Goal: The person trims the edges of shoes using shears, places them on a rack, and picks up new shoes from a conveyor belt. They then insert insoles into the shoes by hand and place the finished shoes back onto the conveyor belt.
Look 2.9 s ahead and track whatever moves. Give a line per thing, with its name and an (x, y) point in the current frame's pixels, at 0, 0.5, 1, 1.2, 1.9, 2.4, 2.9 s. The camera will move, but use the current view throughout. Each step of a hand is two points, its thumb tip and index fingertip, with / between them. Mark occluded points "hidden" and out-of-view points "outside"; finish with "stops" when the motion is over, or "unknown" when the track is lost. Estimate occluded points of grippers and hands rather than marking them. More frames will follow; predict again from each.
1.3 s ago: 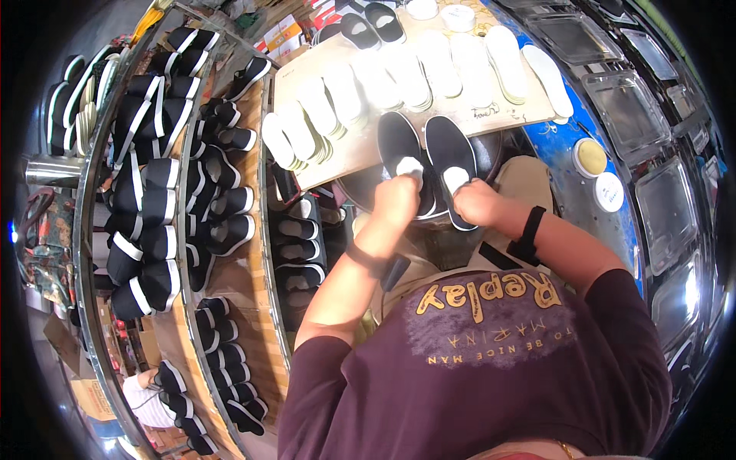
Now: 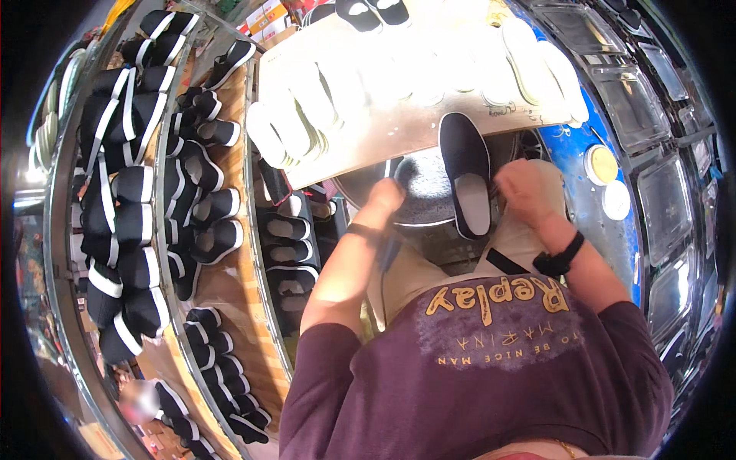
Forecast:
black slip-on shoe with white sole: hidden hidden hidden hidden (404, 187) (369, 228) (382, 222)
left hand: (405, 189)/(401, 188) (404, 136)/(398, 138) (416, 138)/(415, 147) (427, 135)/(428, 144) (385, 172)/(406, 178) (342, 248)/(370, 249) (359, 183)/(361, 196)
right hand: (503, 185)/(503, 182) (524, 187)/(525, 183) (525, 186)/(525, 177) (525, 189)/(523, 178) (519, 183)/(522, 179) stops

